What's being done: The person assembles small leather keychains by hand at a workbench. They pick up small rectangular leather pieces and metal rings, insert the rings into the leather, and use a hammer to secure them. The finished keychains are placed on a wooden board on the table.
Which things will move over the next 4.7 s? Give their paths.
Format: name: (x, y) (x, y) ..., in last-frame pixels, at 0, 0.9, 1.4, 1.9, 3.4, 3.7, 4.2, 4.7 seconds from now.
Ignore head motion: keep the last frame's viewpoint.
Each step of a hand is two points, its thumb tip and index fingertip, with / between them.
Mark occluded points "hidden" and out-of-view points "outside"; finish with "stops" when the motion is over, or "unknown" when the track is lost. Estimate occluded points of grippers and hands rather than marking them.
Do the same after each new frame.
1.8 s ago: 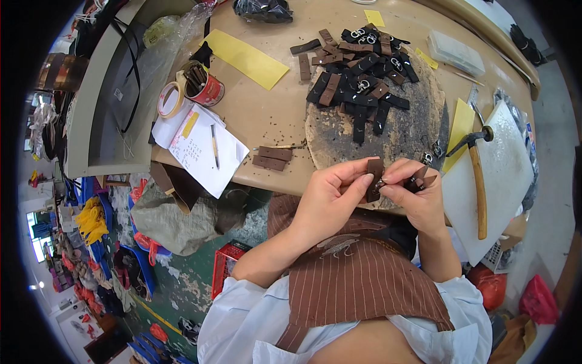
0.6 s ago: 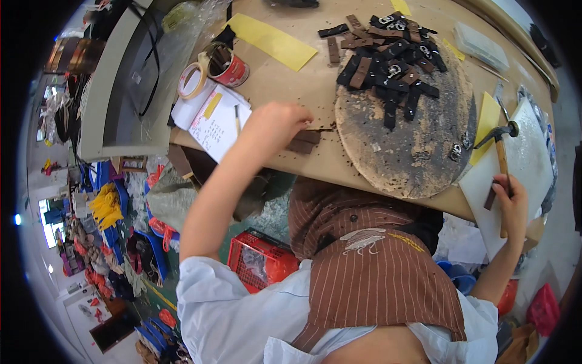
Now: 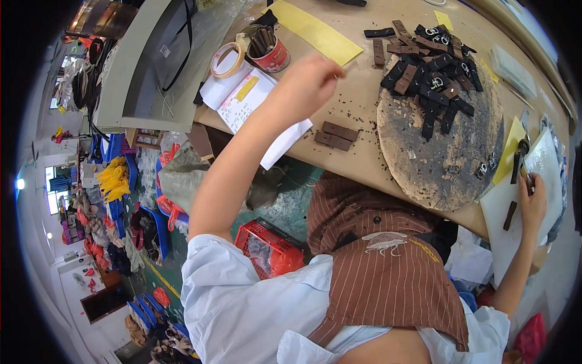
wooden-handled hammer: (525, 173) (540, 259) (523, 275) (527, 269) (541, 212) stops
thin metal hole punch: (347, 68) (466, 152) (515, 207) (515, 205) (332, 89) stops
black thread snips: hidden (543, 267) (522, 285) (528, 278) (517, 207) (480, 194) (453, 165) (493, 184)
brown leather strip: (510, 216) (510, 216) (510, 216) (510, 216) (507, 218) (459, 201) (426, 155) (440, 161)
left hand: (332, 83)/(337, 74) (475, 166)/(476, 164) (511, 217)/(510, 214) (510, 216)/(509, 212) (367, 111)/(361, 94) (451, 192)/(453, 167) (420, 152)/(425, 142) (433, 163)/(435, 149)
right hand: (526, 180)/(532, 178) (537, 261)/(542, 254) (516, 277)/(520, 271) (522, 271)/(526, 265) (506, 208)/(509, 206) (467, 194)/(468, 185) (453, 167)/(454, 154) (469, 190)/(470, 177)

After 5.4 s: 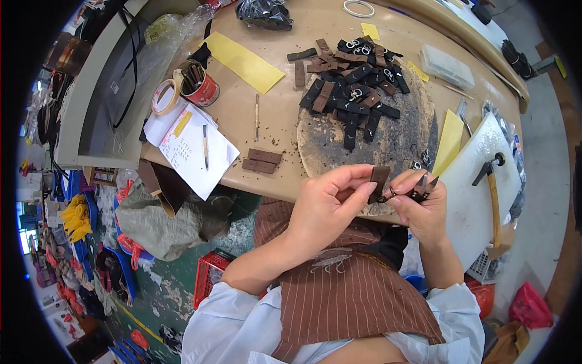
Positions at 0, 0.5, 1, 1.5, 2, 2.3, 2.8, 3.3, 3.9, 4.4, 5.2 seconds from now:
black thread snips: (421, 190) (412, 198) (410, 194) (404, 190) (409, 194) (407, 195) (399, 192) hidden hidden (363, 201) (381, 187)
brown leather strip: (378, 184) (376, 193) (375, 193) (366, 180) (371, 199) (369, 198) (366, 199) (364, 200) (360, 189) (366, 188) (364, 179)
small metal ring buckle: (389, 193) (379, 199) (377, 202) (372, 188) (376, 204) (374, 204) (369, 204) hidden hidden hidden hidden
left hand: (369, 188)/(370, 169) (367, 194)/(374, 179) (370, 211)/(374, 187) (360, 188)/(359, 173) (365, 206)/(366, 195) (362, 207)/(364, 195) (359, 203)/(361, 195) (347, 197)/(360, 195) (343, 194)/(352, 176) (348, 199)/(357, 178) (347, 190)/(353, 170)
right hand: (392, 200)/(400, 191) (379, 206)/(385, 197) (380, 206)/(383, 198) (379, 192)/(379, 184) (384, 204)/(385, 196) (381, 205)/(381, 200) (376, 202)/(375, 199) (380, 208)/(377, 200) (393, 215)/(384, 209) (362, 211)/(371, 204) (376, 196)/(389, 191)

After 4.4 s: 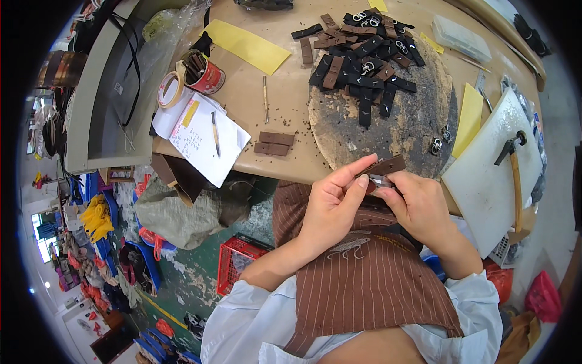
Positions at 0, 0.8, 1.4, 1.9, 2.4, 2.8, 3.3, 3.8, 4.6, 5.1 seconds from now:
black thread snips: (382, 182) (400, 166) (402, 172) (404, 178) (403, 182) (454, 143) (426, 166) (424, 182) (418, 189) (412, 218)
brown leather strip: (384, 167) (382, 159) (379, 164) (378, 180) (382, 177) (370, 59) stops
small metal ring buckle: (446, 134) (446, 134) (446, 134) (446, 134) (446, 134) (446, 135) (404, 162) (390, 180) (383, 185) (391, 182)
left hand: (366, 180)/(375, 158) (365, 171)/(370, 148) (361, 176)/(369, 154) (364, 184)/(373, 167) (374, 184)/(378, 171) (375, 90)/(360, 59) (385, 173)/(392, 165) (378, 181)/(386, 179) (378, 183)/(369, 141) (377, 208)/(368, 166)
right hand: (381, 192)/(390, 184) (396, 176)/(409, 170) (416, 171)/(415, 187) (388, 183)/(392, 190) (390, 184)/(398, 186) (451, 144)/(459, 133) (412, 168)/(413, 151) (393, 193)/(395, 170) (387, 193)/(389, 164) (381, 221)/(379, 208)

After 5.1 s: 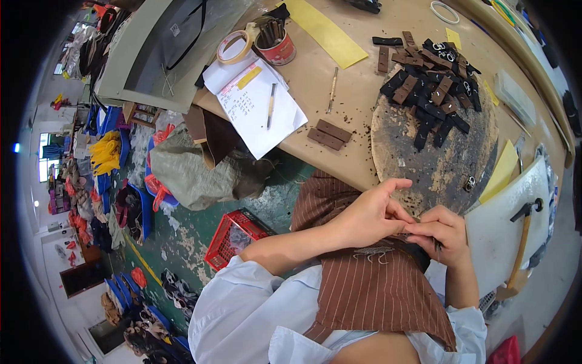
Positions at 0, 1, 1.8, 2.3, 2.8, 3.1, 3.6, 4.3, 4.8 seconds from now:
black thread snips: (437, 244) (472, 205) (455, 214) (457, 212) (459, 207) (458, 208) (459, 206) (453, 217) (458, 194)
brown leather strip: (325, 139) (381, 155) (422, 191) (430, 198) (431, 204) (434, 208) (417, 201) (429, 209) (425, 195)
small metal ring buckle: (431, 206) (445, 204) (427, 199) (431, 207) (427, 209) (427, 211) (426, 200) (430, 211) (426, 199)
left hand: (409, 226)/(411, 186) (380, 149)/(382, 145) (415, 193)/(425, 178) (423, 212)/(432, 194) (419, 217)/(432, 191) (420, 215)/(435, 191) (414, 210)/(420, 161) (417, 215)/(427, 174) (417, 203)/(420, 191)
right hand: (409, 239)/(412, 227) (447, 205)/(446, 193) (426, 209)/(434, 202) (429, 214)/(439, 200) (429, 215)/(438, 186) (428, 217)/(433, 194) (435, 205)/(436, 201) (436, 206)/(438, 200) (436, 198)/(435, 190)

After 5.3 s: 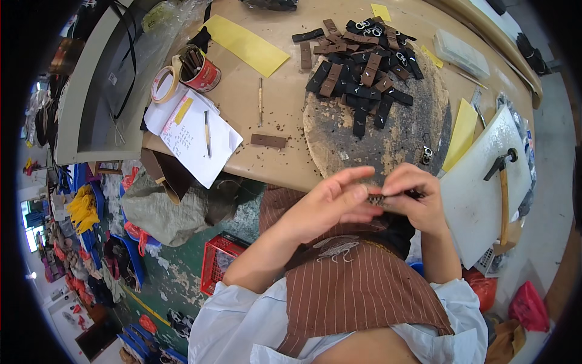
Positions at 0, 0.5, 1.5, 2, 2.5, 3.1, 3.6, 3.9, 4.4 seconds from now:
black thread snips: (414, 194) (386, 199) (391, 178) (401, 196) (394, 171) (392, 193) (432, 160) (432, 159) (419, 198)
brown leather strip: (375, 193) (372, 175) (371, 167) (378, 184) (370, 184) (364, 194) (322, 78) (294, 23) (294, 23)
small metal ring buckle: (426, 156) (426, 156) (426, 156) (426, 156) (426, 156) (426, 156) (425, 153) (423, 157) (381, 192)
left hand: (363, 194)/(376, 186) (349, 178)/(355, 152) (350, 176)/(352, 151) (355, 194)/(367, 172) (355, 191)/(363, 167) (361, 201)/(365, 182) (368, 94)/(349, 58) (379, 181)/(383, 163) (376, 193)/(379, 185)
right hand: (386, 197)/(384, 185) (380, 207)/(382, 192) (385, 189)/(395, 181) (400, 186)/(404, 216) (384, 181)/(381, 197) (378, 193)/(387, 201) (427, 162)/(433, 146) (424, 165)/(430, 153) (387, 207)/(391, 184)

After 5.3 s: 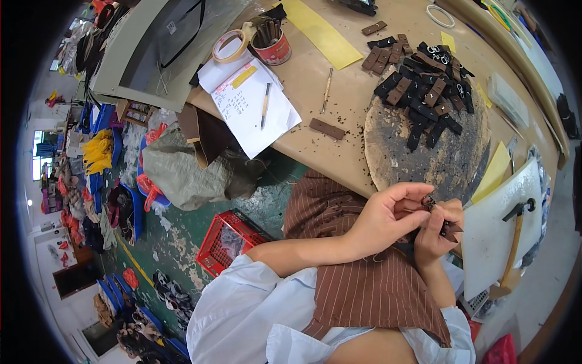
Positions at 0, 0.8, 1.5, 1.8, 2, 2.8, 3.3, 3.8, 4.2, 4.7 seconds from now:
black thread snips: (450, 231) (437, 253) (433, 224) (443, 202) (440, 198) (460, 211) (448, 208) (451, 207) (449, 200) (443, 205)
brown leather strip: (327, 129) (327, 129) (327, 129) (328, 132) (329, 134) (422, 186) (418, 191) (421, 194) stops
small metal ring buckle: (428, 203) (404, 244) (413, 212) (417, 209) (421, 208) (436, 198) (425, 196) stops
left hand: (423, 214)/(429, 192) (406, 233)/(417, 191) (410, 201)/(412, 204) (349, 146)/(357, 132) (318, 134)/(327, 119) (411, 190)/(417, 159) (412, 193)/(420, 173) (411, 202)/(418, 185) (406, 209)/(416, 180) (406, 206)/(411, 177)
right hand: (427, 211)/(435, 211) (409, 245)/(416, 238) (412, 215)/(416, 202) (424, 197)/(428, 186) (425, 196)/(426, 187) (430, 209)/(439, 200) (420, 207)/(427, 197) (422, 206)/(431, 193) (422, 206)/(426, 193) (424, 197)/(426, 193)

